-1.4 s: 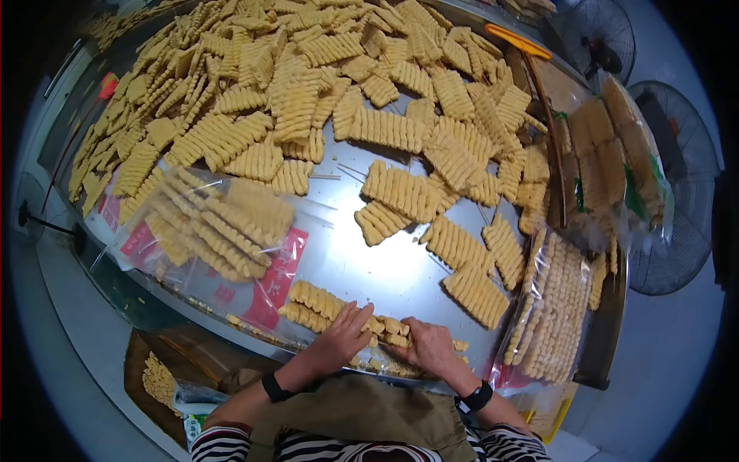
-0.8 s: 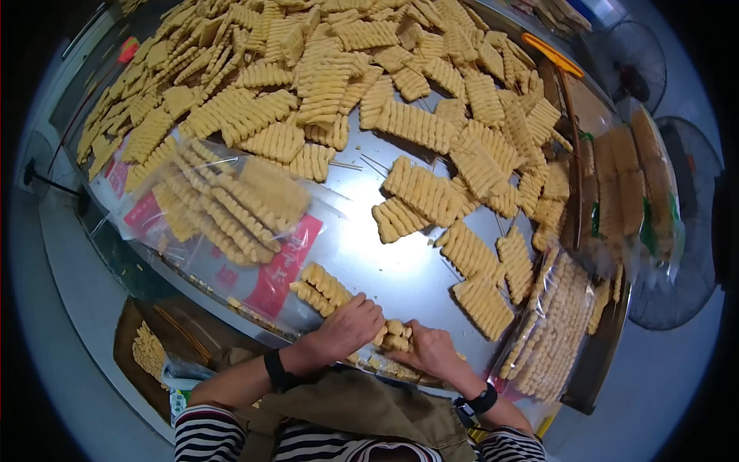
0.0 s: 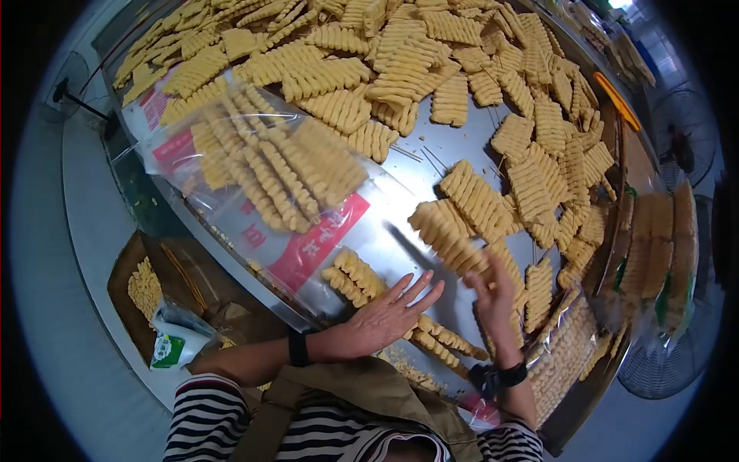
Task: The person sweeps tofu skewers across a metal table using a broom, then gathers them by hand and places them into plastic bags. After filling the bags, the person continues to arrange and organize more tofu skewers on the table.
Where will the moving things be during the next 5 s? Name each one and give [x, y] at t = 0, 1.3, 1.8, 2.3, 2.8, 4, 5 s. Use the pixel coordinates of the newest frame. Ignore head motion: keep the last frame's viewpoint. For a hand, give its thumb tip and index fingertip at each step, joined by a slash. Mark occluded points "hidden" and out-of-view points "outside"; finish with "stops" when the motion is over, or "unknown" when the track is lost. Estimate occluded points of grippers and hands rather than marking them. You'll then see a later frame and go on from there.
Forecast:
stack of tofu skewers: [398, 312] [390, 331] [394, 328] [398, 324] [404, 320] [405, 323] [406, 326]
ridged tofu skewer: [447, 238] [367, 294] [366, 295] [366, 282] hidden hidden hidden
ridged tofu skewer: [476, 202] [438, 333] [439, 332] [452, 335] [452, 335] hidden hidden
long ridged tofu skewer: [474, 232] [474, 232] [474, 232] [474, 232] [422, 265] [411, 291] hidden
ridged tofu skewer: [523, 343] [523, 343] [523, 343] [523, 343] [523, 343] [484, 342] [481, 342]
ridged tofu skewer: [531, 188] [531, 188] [531, 188] [531, 188] [531, 188] [531, 188] [537, 224]
left hand: [407, 320]/[413, 308] [382, 337]/[385, 329] [387, 336]/[392, 326] [381, 329]/[405, 310] [394, 326]/[406, 312] [391, 332]/[413, 312] [389, 335]/[415, 312]
right hand: [471, 270]/[483, 248] [428, 334]/[440, 329] [430, 337]/[442, 325] [467, 294]/[479, 273] [440, 290]/[445, 272] [439, 324]/[449, 329] [532, 227]/[555, 227]

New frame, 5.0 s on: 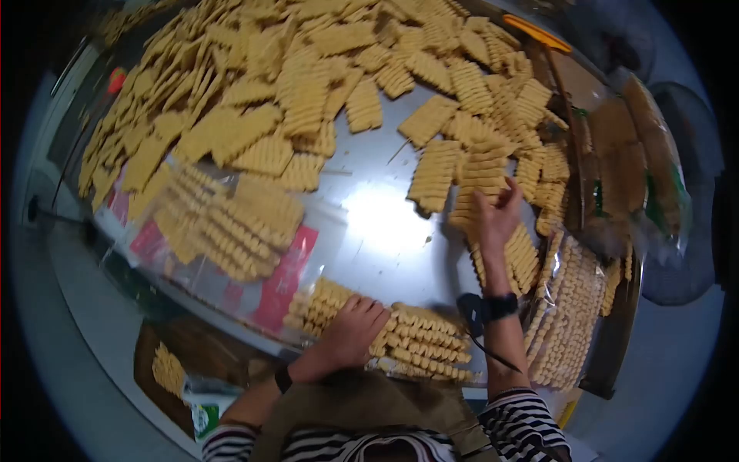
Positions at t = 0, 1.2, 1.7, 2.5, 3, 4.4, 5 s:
clear plastic bag with red label: [225, 229] [225, 229] [225, 229] [225, 229] [225, 229] [207, 237] [190, 225]
stack of tofu skewers: [381, 329] [391, 333] [380, 329] [389, 326] [404, 309] [308, 294] [286, 236]
ridged tofu skewer: [487, 260] [498, 242] [437, 306] [456, 315] hidden hidden hidden
ridged tofu skewer: [480, 187] [370, 298] [362, 298] hidden hidden hidden hidden
left hand: [368, 342]/[384, 313] [372, 347]/[387, 320] [367, 346]/[381, 321] [376, 348]/[380, 313] [385, 329]/[396, 297] [274, 322]/[260, 292] [238, 298]/[221, 269]
right hand: [474, 193]/[498, 182] [506, 250]/[515, 225] [431, 314]/[449, 301] [381, 316]/[395, 291] [407, 332]/[403, 280] [355, 342]/[356, 274] [328, 299]/[330, 227]

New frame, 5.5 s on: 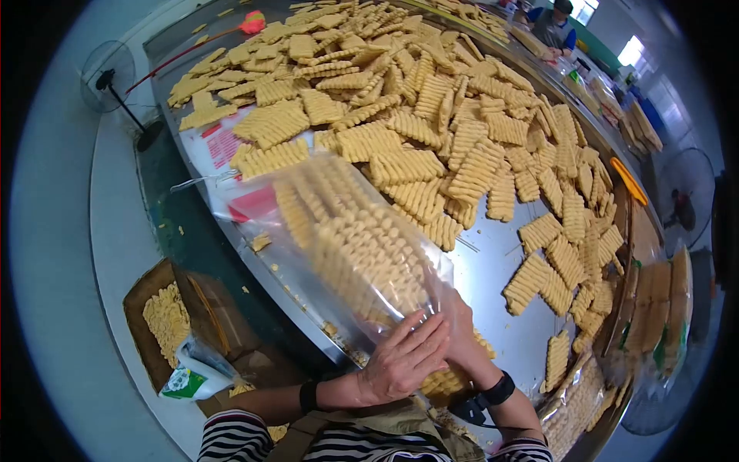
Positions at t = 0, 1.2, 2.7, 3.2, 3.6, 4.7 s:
clear plastic bag with red label: [346, 243] [381, 275] [386, 273] [354, 266] [359, 271] [501, 307]
stack of tofu skewers: [369, 260] [372, 299] [364, 296] [324, 289] [328, 298] [491, 309]
left hand: [439, 366]/[445, 339] [452, 422]/[463, 399] [306, 239]/[324, 234] [389, 398]/[375, 354] [415, 403]/[399, 404] [478, 436]/[470, 431]
right hand: [418, 323]/[434, 275] [416, 318]/[403, 303] [358, 297]/[370, 277] [322, 315]/[346, 275] [332, 329]/[357, 280] [481, 323]/[524, 298]

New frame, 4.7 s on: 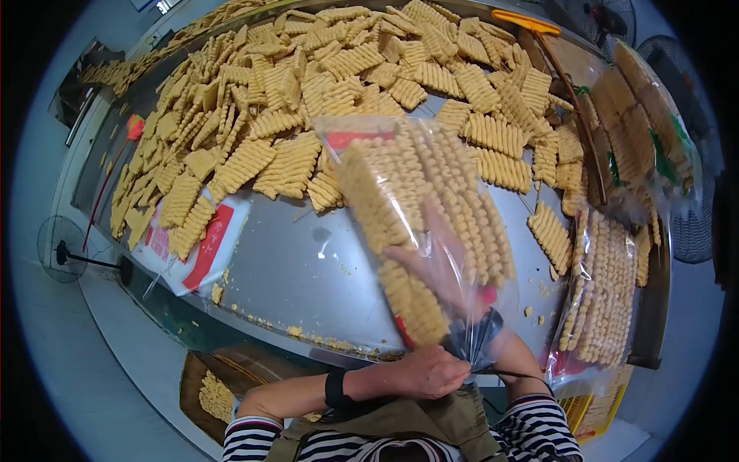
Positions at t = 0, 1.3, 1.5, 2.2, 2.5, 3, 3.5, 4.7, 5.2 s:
clear plastic bag with red label: [425, 225] [355, 256] [356, 263] [354, 277] [353, 270] [357, 272] [493, 308] [610, 287] [612, 283]
stack of tofu skewers: [393, 237] [322, 288] [328, 292] [336, 301] [334, 296] [339, 297] [492, 333] [626, 284] [627, 279]
left hand: [464, 376]/[452, 374] [461, 392]/[451, 388] [455, 388]/[444, 385] [449, 389]/[434, 382] [411, 371]/[409, 343] [421, 354]/[419, 347] [495, 460]/[512, 451] [521, 347]/[531, 334] [310, 315]/[311, 304]
right hand: [393, 256]/[431, 204] [335, 311]/[319, 267] [356, 321]/[342, 280] [451, 312]/[450, 320] [446, 331]/[446, 329] [390, 236]/[397, 236] [551, 334]/[550, 307] [626, 303]/[639, 284] [338, 163]/[370, 127]

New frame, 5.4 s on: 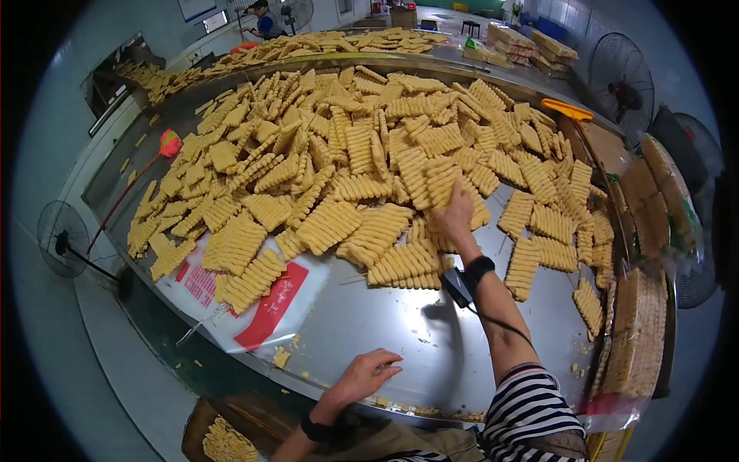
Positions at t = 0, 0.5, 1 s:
ridged tofu skewer: [442, 185] [342, 271] [415, 270]
ridged tofu skewer: [413, 177] [415, 175] [443, 271]
left hand: [397, 369]/[398, 359] [354, 276]/[343, 261] [442, 324]/[433, 311]
right hand: [430, 210]/[459, 183] [400, 210]/[418, 181] [462, 234]/[469, 201]

